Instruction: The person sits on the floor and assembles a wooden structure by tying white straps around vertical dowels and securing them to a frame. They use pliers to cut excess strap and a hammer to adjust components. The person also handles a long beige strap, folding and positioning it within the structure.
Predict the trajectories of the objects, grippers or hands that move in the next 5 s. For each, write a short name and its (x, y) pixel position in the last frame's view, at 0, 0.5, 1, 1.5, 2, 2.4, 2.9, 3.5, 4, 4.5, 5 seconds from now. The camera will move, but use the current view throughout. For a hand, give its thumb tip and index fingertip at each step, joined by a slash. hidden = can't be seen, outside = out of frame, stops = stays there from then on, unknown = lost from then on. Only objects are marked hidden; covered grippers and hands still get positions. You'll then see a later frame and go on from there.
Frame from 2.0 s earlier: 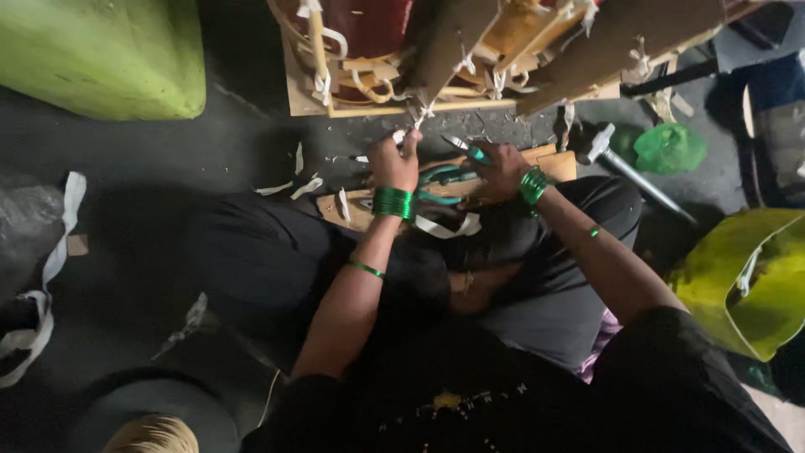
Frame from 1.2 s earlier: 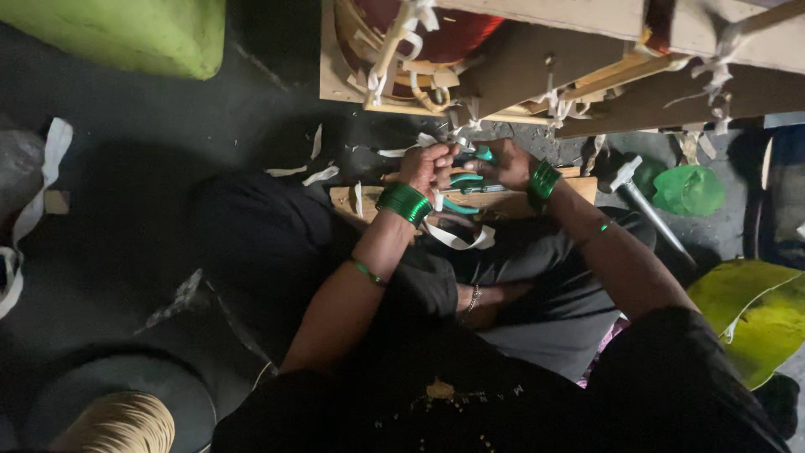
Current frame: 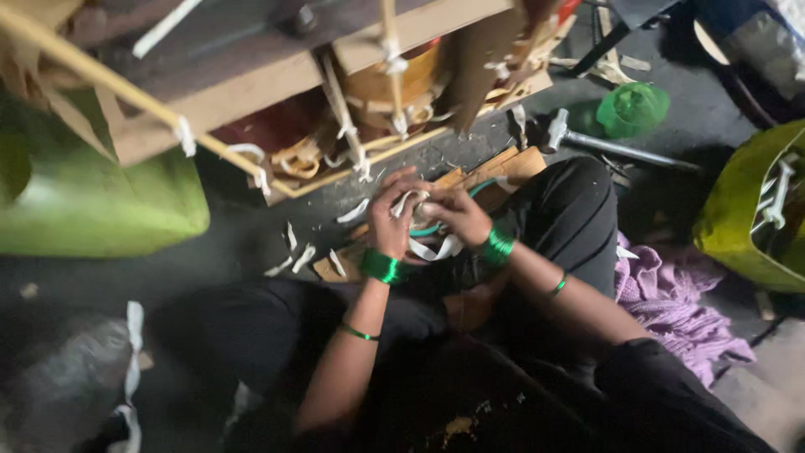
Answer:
white cloth strap: (410, 201) (487, 137) (464, 193) (460, 131) (458, 132) (451, 131) (462, 125) (461, 139) (465, 141) (466, 147) (463, 153)
left hand: (418, 194)/(425, 192) (429, 187)/(420, 165) (480, 109)/(472, 107) (434, 172)/(429, 176) (431, 128)/(426, 125) (422, 152)/(413, 137) (446, 130)/(444, 133) (468, 148)/(461, 137) (464, 132)/(460, 130) (463, 138)/(467, 132) (461, 140)/(464, 144)
right hand: (430, 207)/(425, 202) (493, 128)/(486, 132) (481, 89)/(471, 79) (469, 130)/(458, 140) (444, 127)/(438, 125) (439, 119)/(429, 118) (480, 112)/(472, 106) (464, 148)/(458, 133) (474, 137)/(472, 124) (478, 155)/(486, 135) (472, 163)/(475, 167)

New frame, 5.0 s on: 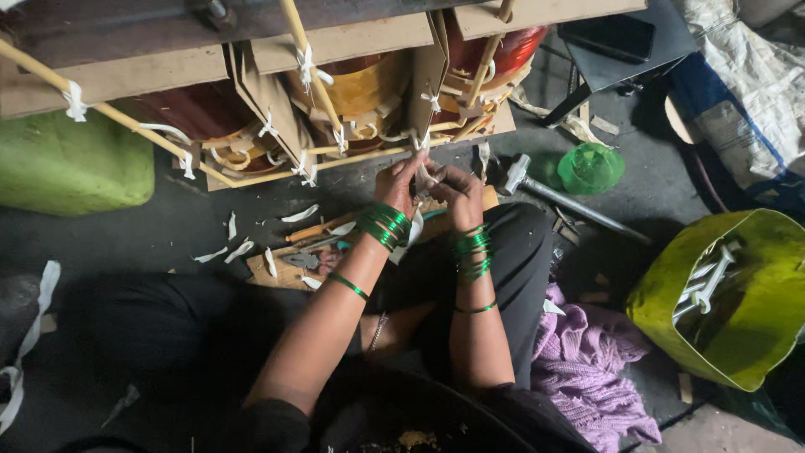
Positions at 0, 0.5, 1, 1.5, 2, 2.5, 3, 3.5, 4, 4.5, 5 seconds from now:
white cloth strap: (421, 170) (421, 154) (422, 152) (427, 149) (435, 152) (427, 146) (424, 140) (431, 146) stops
left hand: (421, 157)/(425, 162) (423, 157)/(421, 157) (424, 158)/(415, 159) (423, 159)/(421, 158) (422, 157)/(430, 144) (420, 165)/(430, 148) (426, 143)/(425, 141) (434, 163)/(421, 142) (427, 158)/(420, 162) (414, 142)/(406, 154) (425, 145)/(430, 153)
right hand: (428, 181)/(431, 186) (426, 149)/(419, 151) (439, 153)/(423, 156) (442, 150)/(437, 164) (444, 143)/(438, 153) (441, 159)/(432, 145) (440, 155)/(431, 146) (447, 156)/(451, 151) (441, 160)/(438, 160) (462, 147)/(463, 148) (438, 171)/(434, 163)

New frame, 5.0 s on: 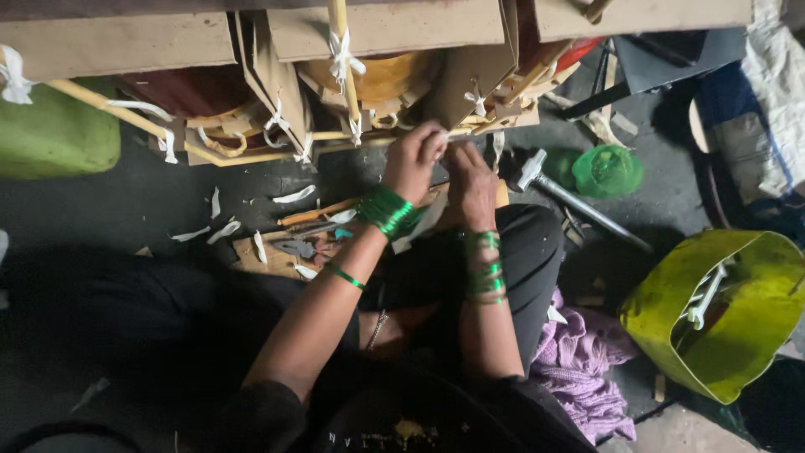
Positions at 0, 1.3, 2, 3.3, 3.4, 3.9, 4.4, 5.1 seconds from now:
teal-handled cutting pliers: hidden hidden (474, 157) (478, 174) stops
white cloth strap: (443, 138) (441, 139) (442, 145) (405, 168) (399, 167) (436, 125) (436, 140) (431, 143)
left hand: (439, 133)/(442, 142) (459, 140)/(440, 119) (445, 135)/(449, 148) (397, 146)/(397, 146) (385, 147)/(383, 144) (476, 137)/(470, 125) (452, 161)/(446, 165) (431, 141)/(418, 143)
right hand: (449, 163)/(446, 154) (406, 221)/(403, 190) (468, 170)/(461, 141) (409, 179)/(406, 167) (418, 175)/(415, 170) (448, 106)/(442, 94) (446, 119)/(434, 112) (420, 124)/(399, 106)

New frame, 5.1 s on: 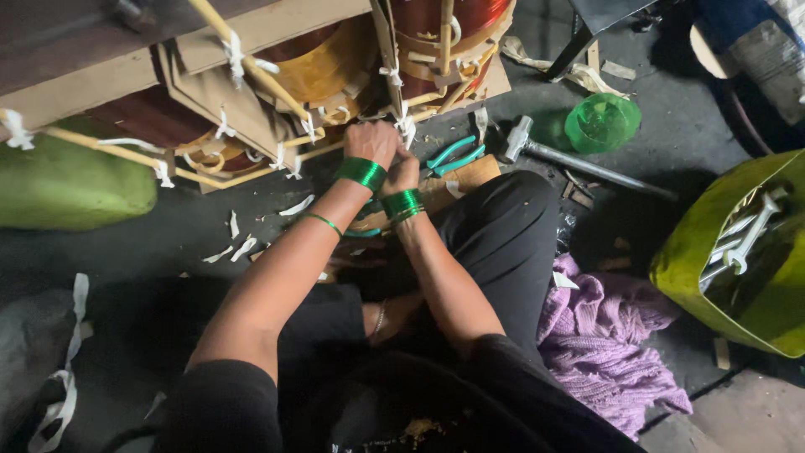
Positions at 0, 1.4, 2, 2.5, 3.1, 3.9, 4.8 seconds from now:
white cloth strap: (406, 131) (406, 146) (407, 162) (420, 159) (405, 146) (414, 148) (413, 131)
left hand: (407, 129)/(397, 134) (410, 135)/(409, 134) (411, 129)/(417, 127) (417, 125)/(415, 137) (404, 132)/(400, 139) (416, 131)/(413, 137) (395, 121)/(401, 130)
right hand: (390, 114)/(367, 102) (394, 132)/(396, 126) (402, 146)/(411, 135) (400, 144)/(393, 146) (409, 120)/(413, 119) (419, 144)/(412, 135) (434, 100)/(432, 103)

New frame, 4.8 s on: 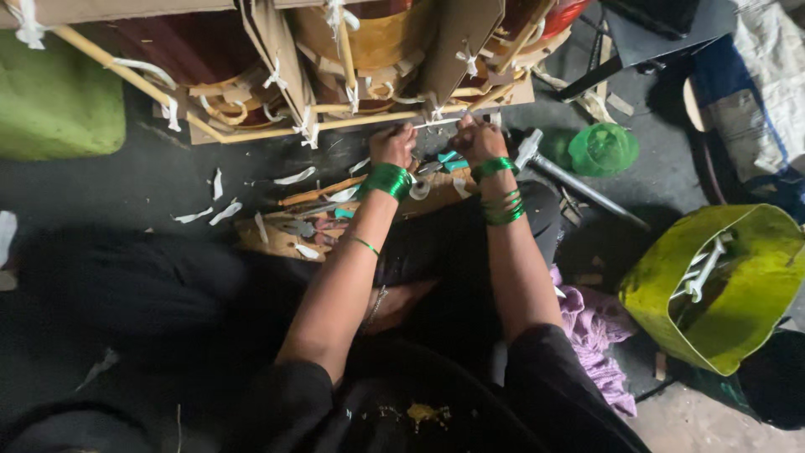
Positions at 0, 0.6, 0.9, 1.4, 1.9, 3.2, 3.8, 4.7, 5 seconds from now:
teal-handled cutting pliers: (450, 160) (450, 160) (450, 160) (450, 160) (450, 160) (450, 160) (450, 160) (467, 141) (453, 148)
white cloth strap: (434, 123) (433, 143) (416, 126) (422, 121) (431, 130) (422, 166) (417, 155) (410, 138) (412, 137)
left hand: (417, 109)/(420, 120) (419, 145)/(426, 131) (418, 136)/(424, 127) (430, 122)/(430, 114) (431, 138)/(431, 123) (406, 122)/(417, 132) (408, 127)/(414, 141) (414, 136)/(412, 129) (413, 130)/(418, 136)
right hand: (463, 97)/(460, 99) (426, 146)/(429, 136) (434, 139)/(429, 130) (442, 133)/(433, 121) (434, 133)/(439, 125) (435, 180)/(432, 169) (409, 205)/(407, 185) (452, 159)/(446, 136) (441, 160)/(444, 144)

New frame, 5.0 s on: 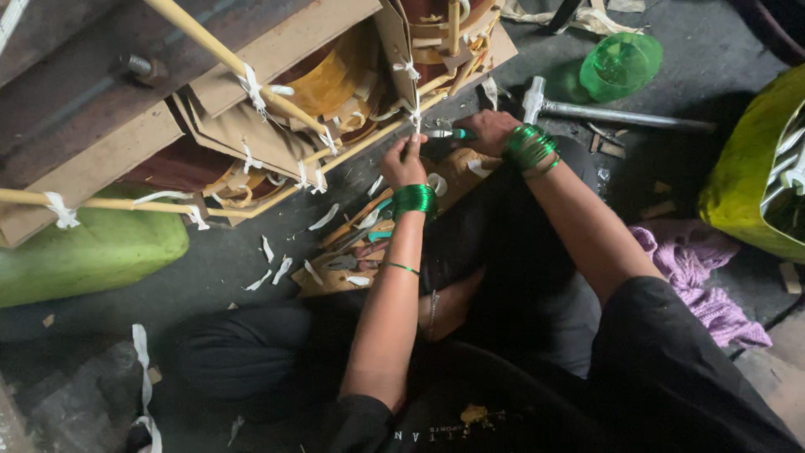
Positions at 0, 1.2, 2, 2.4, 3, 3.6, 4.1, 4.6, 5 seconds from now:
teal-handled cutting pliers: (453, 133) (434, 153) (507, 134) (613, 106) stops
white cloth strap: (415, 136) (410, 203) (468, 11) (431, 54) (442, 53) (442, 61) (442, 65) (445, 58) (438, 84)
left hand: (413, 129)/(420, 133) (395, 175)/(402, 175) (452, 89)/(439, 38) (427, 54)/(421, 39) (451, 108)/(442, 107) (430, 99)/(413, 60) (426, 82)/(413, 73) (421, 72)/(417, 73) (420, 79)/(431, 77)
right hand: (451, 146)/(450, 128) (443, 175)/(453, 145) (458, 45)/(457, 31) (441, 55)/(433, 35) (456, 55)/(460, 42) (450, 79)/(445, 59) (446, 77)/(440, 54) (443, 70)/(442, 55) (472, 87)/(470, 89)

